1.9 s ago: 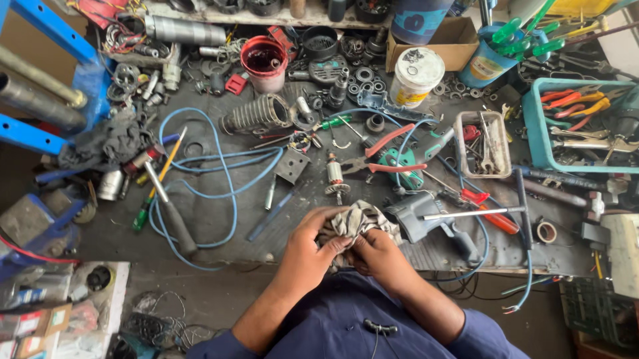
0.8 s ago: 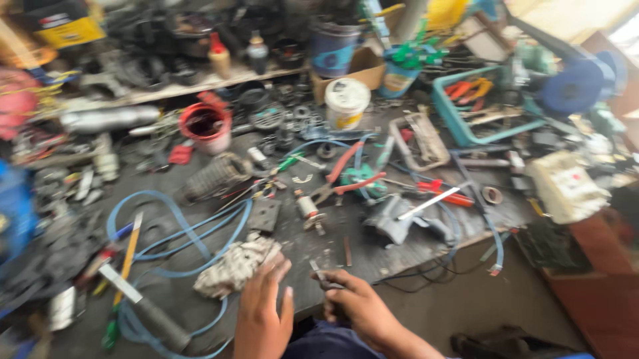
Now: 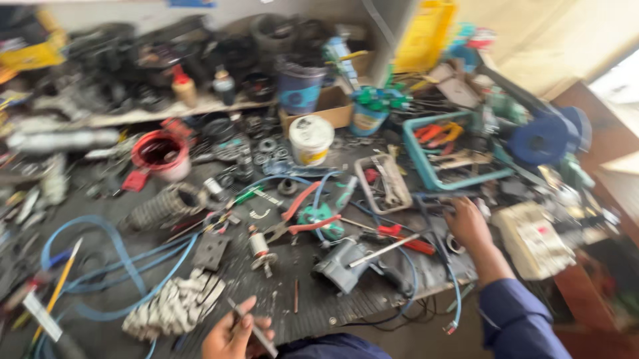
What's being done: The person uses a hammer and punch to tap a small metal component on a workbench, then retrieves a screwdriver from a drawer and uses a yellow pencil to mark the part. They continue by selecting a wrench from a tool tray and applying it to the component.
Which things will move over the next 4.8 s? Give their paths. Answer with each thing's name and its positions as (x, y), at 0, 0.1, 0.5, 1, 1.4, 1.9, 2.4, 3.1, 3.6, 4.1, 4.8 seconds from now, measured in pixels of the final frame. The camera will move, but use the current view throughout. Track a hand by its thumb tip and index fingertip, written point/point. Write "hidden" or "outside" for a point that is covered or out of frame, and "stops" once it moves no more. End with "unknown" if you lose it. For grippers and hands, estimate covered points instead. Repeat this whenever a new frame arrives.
steel punch: (252, 327) (258, 321) (294, 297) (218, 358) outside outside outside outside outside outside outside
red-headed sledge hammer with dark handle: (454, 207) (454, 207) (479, 191) (363, 237) (183, 310) outside outside outside outside outside outside
left hand: (251, 317)/(255, 302) (257, 316)/(257, 297) (293, 297)/(270, 264) outside/(207, 335) outside outside outside outside outside outside outside
right hand: (444, 211)/(447, 196) (441, 215)/(443, 197) (462, 188)/(456, 167) (379, 181)/(361, 159) (237, 296)/(191, 274) outside outside outside outside outside outside

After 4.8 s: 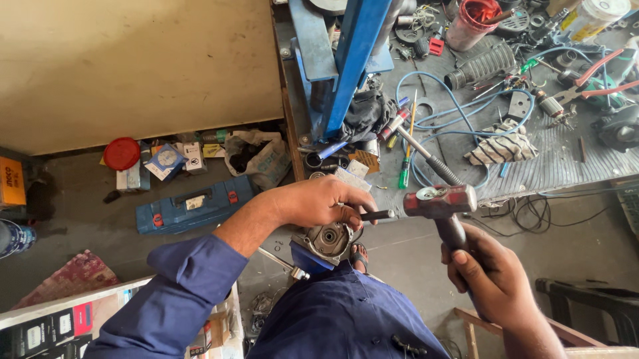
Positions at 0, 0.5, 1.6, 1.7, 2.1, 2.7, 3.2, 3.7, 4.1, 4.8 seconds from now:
steel punch: (372, 216) (370, 220) (369, 222) (372, 221) (371, 218) (370, 215) (370, 213) (367, 210) (367, 205) (364, 204)
red-headed sledge hammer with dark handle: (454, 238) (446, 246) (439, 256) (455, 254) (485, 237) (476, 235) (461, 230) (443, 222) (462, 217) (461, 206)
left hand: (355, 220)/(372, 220) (353, 221)/(372, 221) (352, 225)/(370, 222) (353, 226)/(370, 221) (351, 223)/(371, 218) (350, 222)/(372, 216) (349, 221)/(371, 215) (347, 218)/(365, 210) (351, 219)/(363, 209) (350, 216)/(365, 201)
right hand: (459, 255)/(448, 227) (452, 263)/(440, 237) (447, 276)/(444, 255) (453, 268)/(445, 257) (470, 250)/(460, 246) (468, 251)/(459, 231) (460, 248)/(451, 235) (446, 241)/(438, 231) (452, 239)/(446, 238) (461, 224)/(452, 222)

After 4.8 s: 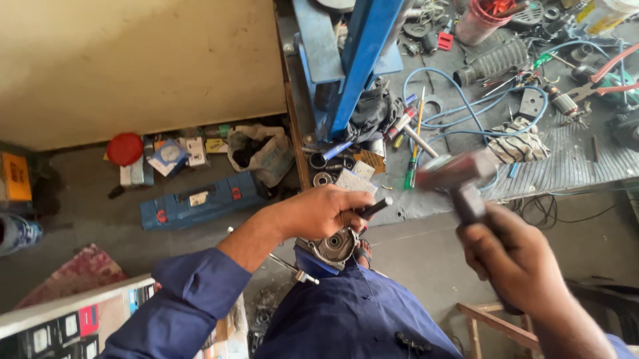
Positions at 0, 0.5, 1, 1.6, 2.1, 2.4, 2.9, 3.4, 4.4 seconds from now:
steel punch: (371, 209) (329, 183) (345, 201) (363, 209) (372, 218) (376, 221) (372, 218) (378, 226) (376, 225)
red-headed sledge hammer with dark handle: (472, 212) (481, 210) (462, 221) (461, 231) (466, 234) (467, 263) (445, 248) (461, 247) (446, 257)
left hand: (357, 222)/(373, 207) (339, 194)/(345, 188) (344, 211)/(351, 194) (350, 216)/(370, 198) (342, 220)/(378, 213) (340, 220)/(380, 215) stops
right hand: (472, 232)/(462, 229) (490, 218)/(465, 210) (471, 228)/(444, 209) (469, 244)/(448, 226) (472, 257)/(461, 227) (457, 278)/(454, 253) (451, 268)/(446, 249) (461, 264)/(451, 246) (459, 280)/(456, 252)

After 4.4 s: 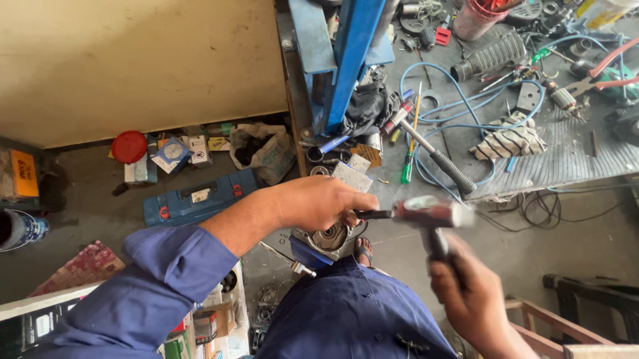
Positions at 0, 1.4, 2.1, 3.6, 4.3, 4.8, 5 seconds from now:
steel punch: (370, 214) (374, 212) (372, 211) (292, 170) (283, 252) (298, 249) (293, 247)
red-headed sledge hammer with dark handle: (438, 245) (461, 228) (491, 219) (456, 232) (411, 198) (408, 204) (406, 208)
left hand: (334, 212)/(377, 207) (333, 214)/(377, 209) (334, 214)/(376, 208) (303, 187)/(304, 175) (296, 249)/(286, 241) (313, 245)/(300, 241) (310, 241)/(296, 238)
right hand: (451, 267)/(449, 240) (462, 245)/(454, 234) (486, 239)/(475, 229) (453, 241)/(442, 222) (411, 211)/(394, 194) (412, 221)/(395, 200) (406, 223)/(395, 208)

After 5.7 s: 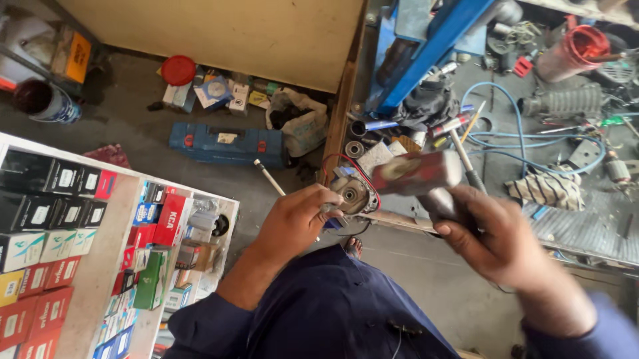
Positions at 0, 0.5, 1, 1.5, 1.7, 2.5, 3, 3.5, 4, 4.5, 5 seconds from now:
red-headed sledge hammer with dark handle: (442, 202) (374, 236) (373, 228) (370, 227) (393, 237) (374, 234) (370, 236) (380, 246) (415, 238) (379, 234) (390, 172)
left hand: (337, 212)/(337, 200) (335, 219)/(340, 204) (327, 215)/(336, 201) (328, 212)/(330, 201) (335, 213)/(337, 203) (328, 223)/(335, 207) (326, 215)/(333, 199) (327, 203)/(331, 188) (333, 214)/(335, 199) (330, 215)/(338, 199) (336, 209)/(339, 201)
right hand: (436, 231)/(439, 193) (405, 263)/(381, 206) (402, 252)/(376, 206) (411, 252)/(386, 202) (410, 254)/(380, 197) (415, 250)/(371, 204) (415, 262)/(381, 209) (426, 270)/(396, 207) (423, 257)/(400, 194) (416, 247)/(380, 200) (418, 209)/(401, 161)

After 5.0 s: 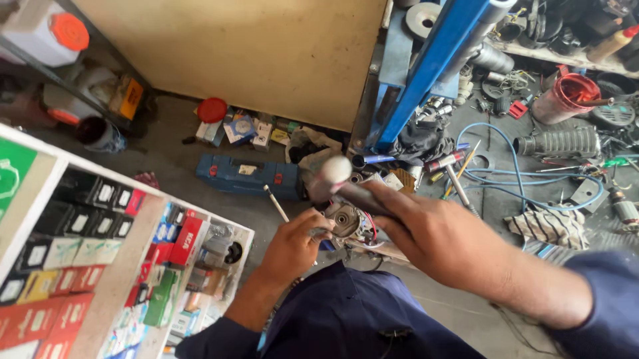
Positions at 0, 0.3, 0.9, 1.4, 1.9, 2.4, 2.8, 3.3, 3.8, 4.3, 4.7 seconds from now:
steel punch: (319, 232) (317, 234) (314, 239) hidden hidden hidden (312, 244) hidden hidden hidden (318, 241)
red-headed sledge hammer with dark handle: (361, 196) (456, 202) (496, 201) stops
left hand: (327, 234)/(329, 226) (328, 235)/(327, 225) (327, 238)/(329, 226) (328, 244)/(325, 229) (313, 241)/(324, 233) (299, 239)/(298, 245) (326, 238)/(328, 230) (327, 241)/(322, 212) (323, 243)/(329, 230) (319, 241)/(329, 233) (320, 239)/(328, 227)
right hand: (388, 231)/(374, 188) (449, 225)/(462, 206) (415, 220)/(420, 206) (306, 246)/(304, 228) (278, 257)/(304, 249) (280, 246)/(296, 249) (313, 255)/(315, 223) (325, 247)/(326, 227) (331, 244)/(333, 224) (420, 247)/(435, 232) (450, 226)/(463, 209)

